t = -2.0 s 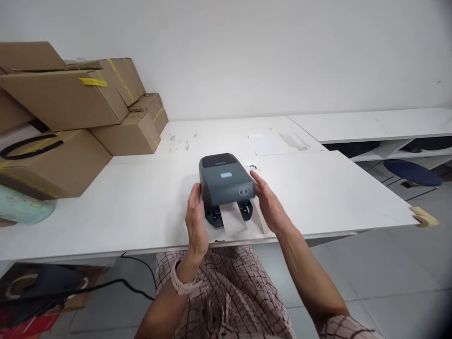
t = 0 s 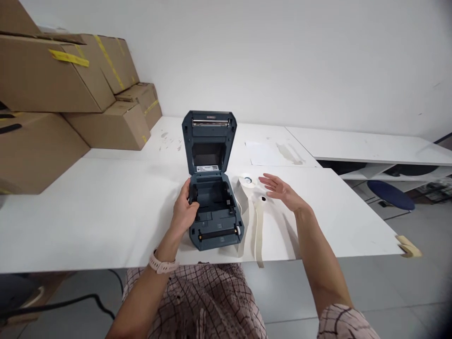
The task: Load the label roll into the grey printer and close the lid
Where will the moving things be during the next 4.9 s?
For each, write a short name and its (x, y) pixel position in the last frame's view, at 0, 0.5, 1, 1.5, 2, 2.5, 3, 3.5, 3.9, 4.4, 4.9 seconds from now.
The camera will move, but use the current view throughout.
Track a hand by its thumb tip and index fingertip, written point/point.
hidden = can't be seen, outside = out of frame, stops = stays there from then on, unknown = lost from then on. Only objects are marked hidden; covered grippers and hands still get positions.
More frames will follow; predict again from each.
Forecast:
grey label printer with hinged lid: (212, 182) (213, 182) (213, 176) (210, 177) (210, 177) (210, 177) (208, 179) (208, 179) (212, 179) (215, 203) (214, 203)
large wide white label roll: (246, 184) (250, 173) (209, 196) (211, 195) (211, 195) (211, 195) (211, 195) (211, 195) (211, 195) hidden hidden
left hand: (197, 204)/(190, 178) (198, 204)/(190, 178) (199, 203)/(189, 179) (200, 199)/(189, 179) (201, 197)/(191, 178) (207, 216)/(189, 194) (226, 226)/(230, 213) (225, 242)/(230, 227) (221, 248)/(229, 239) (198, 219)/(181, 198) (202, 227)/(191, 206)
right hand: (264, 193)/(260, 175) (244, 174)/(234, 167) (210, 207)/(203, 190) (212, 269)/(206, 233) (206, 275)/(203, 232) (209, 273)/(203, 234) (209, 273)/(202, 237) (238, 177)/(227, 160) (246, 117)/(228, 113) (232, 213)/(240, 192) (232, 215)/(237, 198)

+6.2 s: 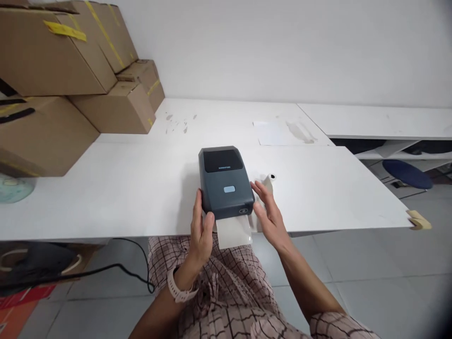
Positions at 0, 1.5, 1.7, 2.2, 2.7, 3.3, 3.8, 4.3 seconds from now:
grey label printer with hinged lid: (225, 182) (222, 156) stops
small narrow white paper roll: (270, 180) (270, 180) (270, 180) (270, 180) (268, 179) (217, 181) stops
large wide white label roll: hidden (216, 174) (218, 175) (258, 158) (253, 162) stops
left hand: (210, 212)/(198, 191) (207, 183)/(202, 166) (207, 184)/(202, 166) (207, 182)/(201, 165) (207, 183)/(201, 165) (208, 183)/(201, 165) (213, 180)/(201, 160) (213, 179)/(202, 160)
right hand: (251, 204)/(254, 181) (216, 186)/(206, 166) (223, 188)/(206, 162) (255, 166)/(254, 149) (270, 184)/(264, 179) (218, 183)/(212, 178) (225, 203)/(217, 197) (209, 240)/(207, 209)

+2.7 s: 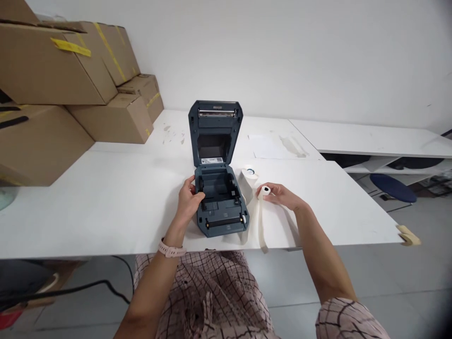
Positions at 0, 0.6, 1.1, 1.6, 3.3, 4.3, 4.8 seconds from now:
grey label printer with hinged lid: (217, 170) (217, 168) (218, 168) (218, 168) (220, 190) (220, 194) (221, 196)
small narrow white paper roll: (264, 192) (214, 194) stops
left hand: (203, 195)/(198, 177) (204, 195)/(198, 176) (209, 192)/(197, 172) (209, 192)/(198, 171) (184, 180)/(192, 174) (206, 242)/(211, 258) (226, 243)/(223, 265)
right hand: (265, 197)/(259, 192) (214, 195)/(208, 190) (221, 217)/(213, 211) (203, 258)/(202, 223) (241, 191)/(231, 177) (232, 208)/(234, 182) (233, 209)/(242, 177)

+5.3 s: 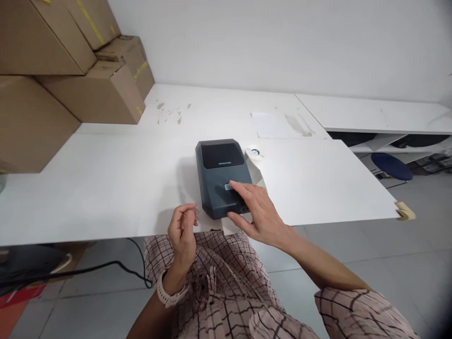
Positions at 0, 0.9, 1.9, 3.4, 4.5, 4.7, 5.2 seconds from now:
grey label printer with hinged lid: (224, 178) (222, 157) (219, 153) (220, 147) (219, 149) (220, 150) (226, 169)
small narrow white paper roll: (219, 174) (219, 174) (301, 164) hidden (272, 170) stops
large wide white label roll: (254, 155) (254, 155) (254, 155) (216, 168) stops
left hand: (190, 207)/(195, 206) (207, 170)/(194, 153) (204, 177)/(195, 152) (205, 179)/(195, 152) (215, 188)/(197, 169) (222, 208)/(198, 185) (200, 206)/(180, 181)
right hand: (228, 212)/(227, 183) (257, 111)/(262, 86) (299, 171)/(296, 159) (218, 181)/(210, 166) (225, 243)/(212, 202) (250, 118)/(249, 88) (252, 158)/(242, 151)

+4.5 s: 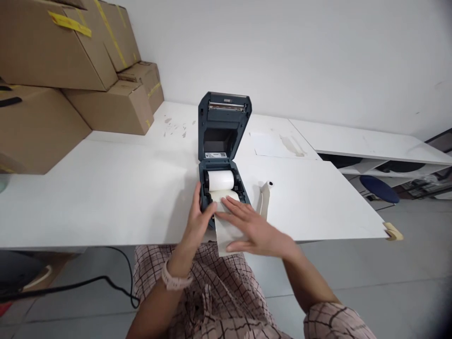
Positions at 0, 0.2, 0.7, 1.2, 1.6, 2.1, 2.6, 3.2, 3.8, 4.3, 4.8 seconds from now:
grey label printer with hinged lid: (222, 163) (223, 163) (229, 180) (225, 186) (225, 187) (225, 188) (228, 187) (229, 187) (227, 170) (223, 162) (219, 166)
large wide white label roll: (221, 180) (221, 180) (221, 180) (221, 180) (221, 180) (221, 180) (221, 180) (221, 180) (221, 180) (221, 180) (242, 174)
left hand: (216, 198)/(200, 180) (223, 218)/(200, 195) (203, 214)/(184, 190) (216, 204)/(206, 184) (216, 206)/(200, 185) (233, 239)/(228, 248) (203, 228)/(203, 237) (219, 221)/(198, 195) (204, 175)/(194, 158) (208, 186)/(200, 166) (206, 187)/(202, 165)
right hand: (224, 253)/(213, 212) (252, 139)/(251, 115) (253, 172)/(244, 166) (244, 202)/(244, 188) (244, 202)/(246, 188) (244, 201)/(245, 187) (235, 209)/(234, 190) (247, 216)/(257, 193) (250, 145)/(262, 116) (215, 162)/(212, 142) (240, 186)/(225, 145)

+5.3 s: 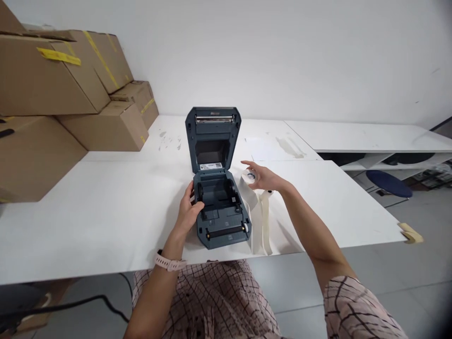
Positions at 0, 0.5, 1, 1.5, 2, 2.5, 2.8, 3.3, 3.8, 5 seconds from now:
grey label printer with hinged lid: (216, 179) (216, 178) (215, 174) (215, 174) (218, 185) (222, 199) (221, 203) (221, 203) (220, 203) (220, 184)
small narrow white paper roll: (268, 194) (276, 184) (213, 201) (217, 200) stops
right hand: (249, 186)/(241, 160) (272, 190)/(262, 184) (216, 204)/(207, 200) (229, 234)/(213, 230) (246, 135)/(242, 116) (250, 188)/(233, 177) (240, 210)/(248, 187) (240, 211)/(241, 194) (241, 210)/(243, 193) (253, 155)/(256, 124)

